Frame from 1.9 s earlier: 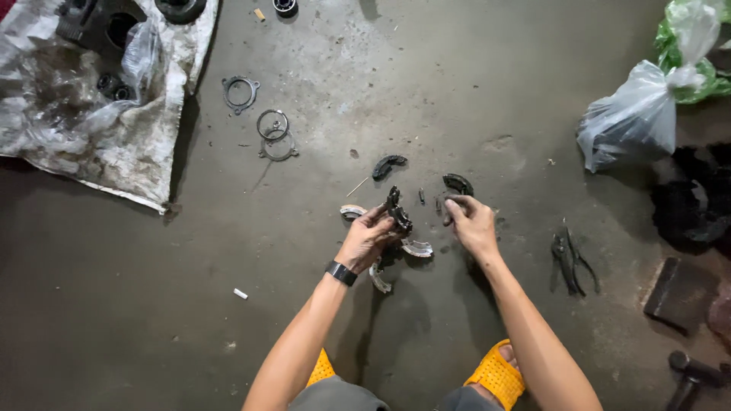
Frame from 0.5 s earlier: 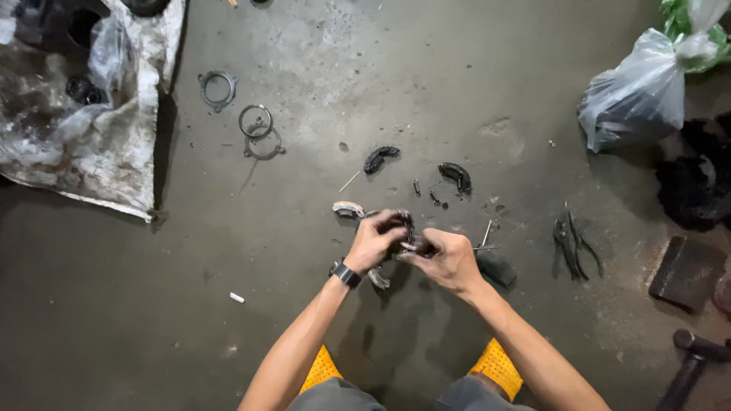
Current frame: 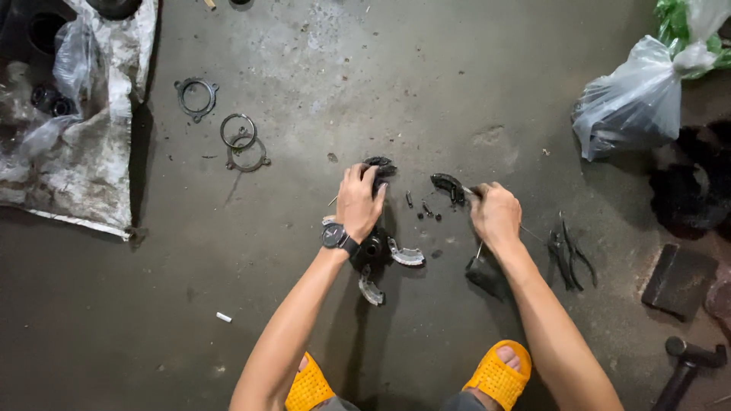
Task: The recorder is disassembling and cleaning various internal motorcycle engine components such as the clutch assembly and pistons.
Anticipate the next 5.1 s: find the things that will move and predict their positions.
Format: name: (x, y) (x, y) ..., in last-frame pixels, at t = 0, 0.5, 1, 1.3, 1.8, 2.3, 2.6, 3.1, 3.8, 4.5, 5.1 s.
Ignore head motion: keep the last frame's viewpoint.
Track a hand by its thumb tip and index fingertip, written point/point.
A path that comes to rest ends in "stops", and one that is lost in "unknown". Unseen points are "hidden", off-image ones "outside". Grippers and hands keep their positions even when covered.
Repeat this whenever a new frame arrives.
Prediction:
worn black clutch shoe: (378, 178) (371, 172) (371, 172) (371, 172) (371, 172) (371, 172) (371, 172) (371, 172) (377, 167) (368, 171) (401, 201)
worn black clutch shoe: (449, 186) (435, 195) (381, 258) (352, 242) (348, 233) (370, 248) (378, 246) (355, 179) (354, 158) (350, 163) (441, 225)
worn black clutch shoe: (377, 163) (377, 163) (377, 163) (377, 163) (377, 163) (377, 163) (377, 163) (377, 163) (367, 158) (368, 162) (408, 198)
thin metal rod: (523, 227) (489, 237) (453, 247) (457, 246) (463, 244) (471, 241) (459, 248) (527, 207) (522, 200) stops
left hand: (382, 187)/(375, 166) (386, 220)/(384, 202) (397, 246)/(401, 235) (362, 226)/(370, 213) (358, 224)/(366, 213) (374, 237)/(379, 219) (378, 234)/(380, 220) (366, 181)/(350, 170) (355, 177)/(354, 163) (339, 187)/(330, 170) (340, 232)/(338, 215)
right hand: (466, 198)/(476, 194) (456, 190)/(468, 179) (422, 231)/(417, 209) (433, 207)/(438, 201) (422, 232)/(414, 218) (398, 245)/(399, 236) (391, 256)/(413, 249) (475, 193)/(468, 184) (373, 150)/(367, 138) (376, 163)/(364, 146) (422, 225)/(427, 205)

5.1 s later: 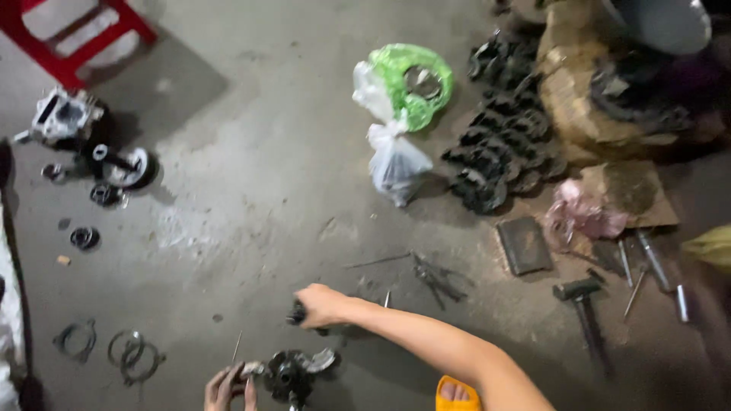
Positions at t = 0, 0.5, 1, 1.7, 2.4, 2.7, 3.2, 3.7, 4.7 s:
centrifugal clutch assembly with silver shoes: (289, 371) (289, 371) (289, 371) (289, 371) (289, 349) (294, 359) (295, 359) (290, 363) (296, 355)
right hand: (307, 322)/(304, 303) (495, 120)/(509, 105) (475, 120)/(476, 128) (331, 301)/(325, 287) (303, 297)/(299, 287) (290, 346)/(283, 338) (289, 345)/(280, 341) (314, 285)/(307, 261) (302, 341)/(298, 330)

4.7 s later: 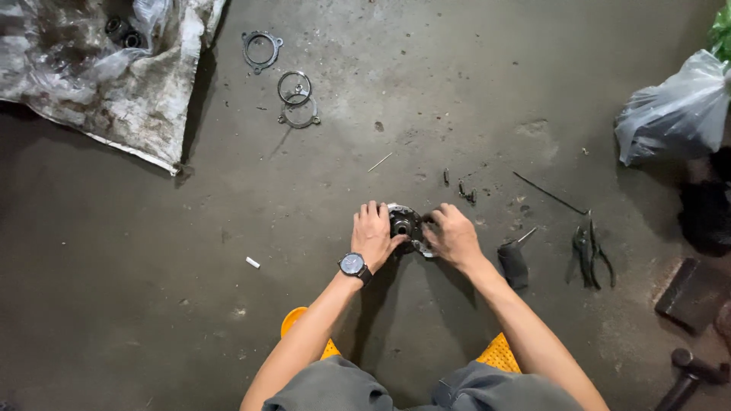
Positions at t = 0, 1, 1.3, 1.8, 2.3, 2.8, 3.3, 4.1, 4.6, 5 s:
centrifugal clutch assembly with silver shoes: (402, 228) (407, 230) (402, 228) (398, 229) (402, 226) (403, 226) (402, 225) (432, 243) (430, 239) (434, 258)
left hand: (405, 237)/(385, 210) (407, 242)/(397, 203) (404, 239)/(388, 203) (374, 245)/(398, 201) (394, 257)/(393, 203) (394, 252)/(393, 202) (394, 250)/(393, 201) (429, 286)/(416, 211) (443, 280)/(424, 196) (439, 299)/(441, 221)
right hand: (426, 227)/(430, 216) (454, 229)/(458, 211) (445, 230)/(442, 208) (467, 202)/(475, 194) (471, 206)/(475, 197) (415, 224)/(418, 216) (415, 236)/(428, 206) (463, 225)/(445, 225) (443, 261)/(434, 208) (476, 245)/(440, 217)

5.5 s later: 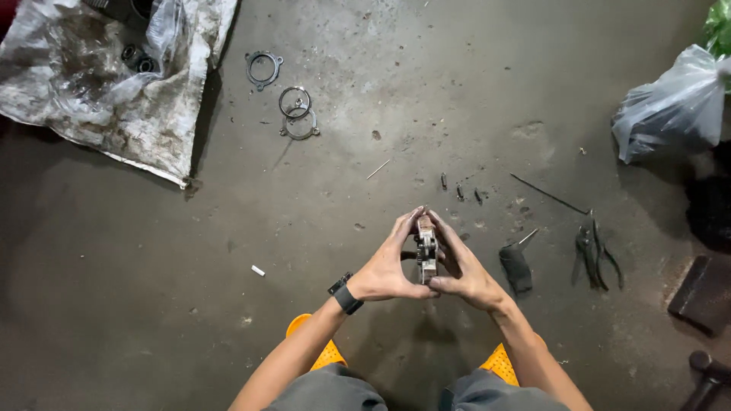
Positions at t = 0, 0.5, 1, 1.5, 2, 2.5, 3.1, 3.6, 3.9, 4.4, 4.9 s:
centrifugal clutch assembly with silver shoes: (426, 249) (421, 259) (424, 251) (423, 255) (392, 215) stops
dark-handled pliers: (588, 257) (588, 257) (588, 257) (588, 257) (588, 257) (588, 257) (586, 241) (580, 247) (492, 248) (411, 239) (412, 239)
small black clutch spring: (477, 196) (477, 196) (477, 196) (477, 196) (477, 196) (474, 202) (397, 213) (384, 210) (381, 207) (388, 211) (392, 213)
left hand: (432, 291)/(421, 207) (431, 297)/(425, 216) (432, 294)/(419, 210) (432, 294)/(422, 226) (403, 245)/(416, 200) (419, 232)/(418, 199) (389, 211)/(394, 208) (385, 210)/(391, 199) (384, 206)/(390, 199) (388, 209)/(395, 202) (393, 213)/(399, 205)
right hand: (433, 285)/(430, 216) (448, 254)/(436, 216) (433, 285)/(427, 219) (426, 277)/(426, 224) (461, 254)/(464, 238) (460, 207)/(461, 203) (569, 244)/(599, 233) (592, 235)/(585, 238) (499, 245)/(487, 240) (412, 250)/(414, 261) (415, 249)/(421, 257)

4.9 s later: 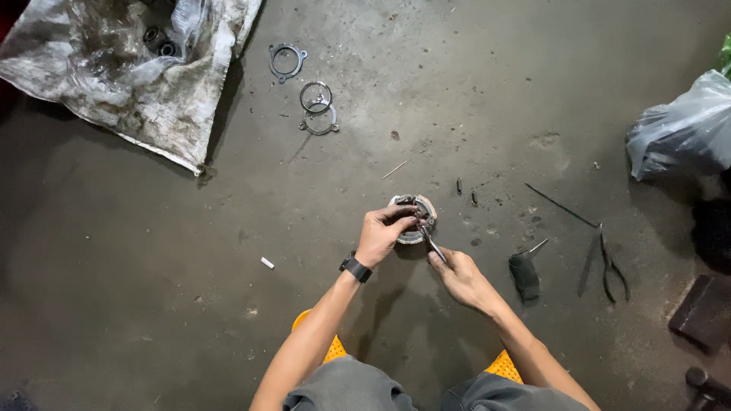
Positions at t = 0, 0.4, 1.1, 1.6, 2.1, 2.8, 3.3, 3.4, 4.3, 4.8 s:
dark-handled pliers: (434, 247) (437, 247) (440, 247) (438, 249) (438, 248) (467, 234) (429, 247) (426, 246) (432, 250) (431, 249)
left hand: (410, 217)/(417, 209) (414, 227)/(418, 218) (417, 233)/(423, 223) (416, 235)/(423, 224) (419, 230)/(426, 220) (400, 218)/(402, 210) (399, 213)/(406, 207) (400, 215)/(406, 207) (406, 235)/(412, 223) (408, 234)/(417, 221)
right hand: (431, 255)/(435, 263) (433, 255)/(437, 260) (433, 254)/(438, 269) (428, 266)/(430, 266) (433, 260)/(435, 270) (460, 249)/(455, 253) (427, 258)/(424, 270) (423, 260)/(427, 273) (429, 262)/(441, 272) (418, 268)/(423, 275)

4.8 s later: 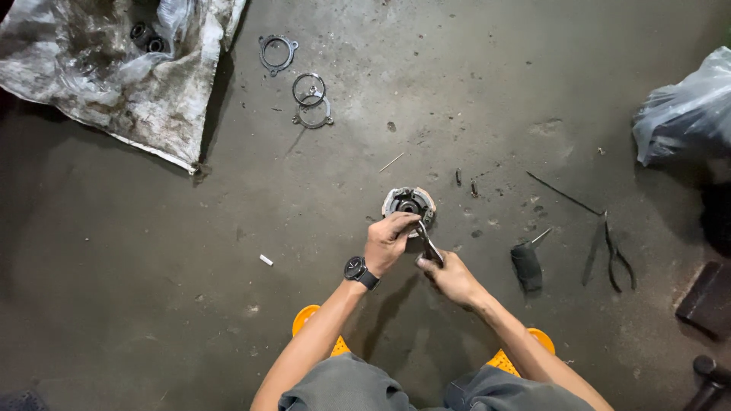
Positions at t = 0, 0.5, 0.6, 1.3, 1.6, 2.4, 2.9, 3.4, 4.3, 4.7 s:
dark-handled pliers: (431, 245) (429, 245) (436, 242) (464, 230) (456, 228) (442, 228) (468, 195) (493, 226) (435, 252) (433, 252)
small black clutch spring: (474, 188) (474, 188) (474, 188) (474, 188) (474, 188) (474, 188) (468, 184) (407, 218) (418, 229) (418, 230)
left hand: (407, 230)/(417, 217) (413, 223)/(415, 213) (409, 223)/(408, 215) (412, 235)/(409, 228) (416, 227)/(414, 222) (393, 224)/(379, 207) (418, 217)/(420, 206) (405, 216)/(412, 211) (412, 231)/(417, 221) (410, 241)/(418, 227)
right hand: (418, 263)/(424, 271) (426, 258)/(422, 265) (431, 256)/(426, 263) (460, 239)/(461, 242) (456, 237)/(462, 250) (443, 232)/(448, 235) (457, 207)/(459, 211) (467, 237)/(460, 237) (432, 260)/(438, 268) (432, 261)/(441, 269)

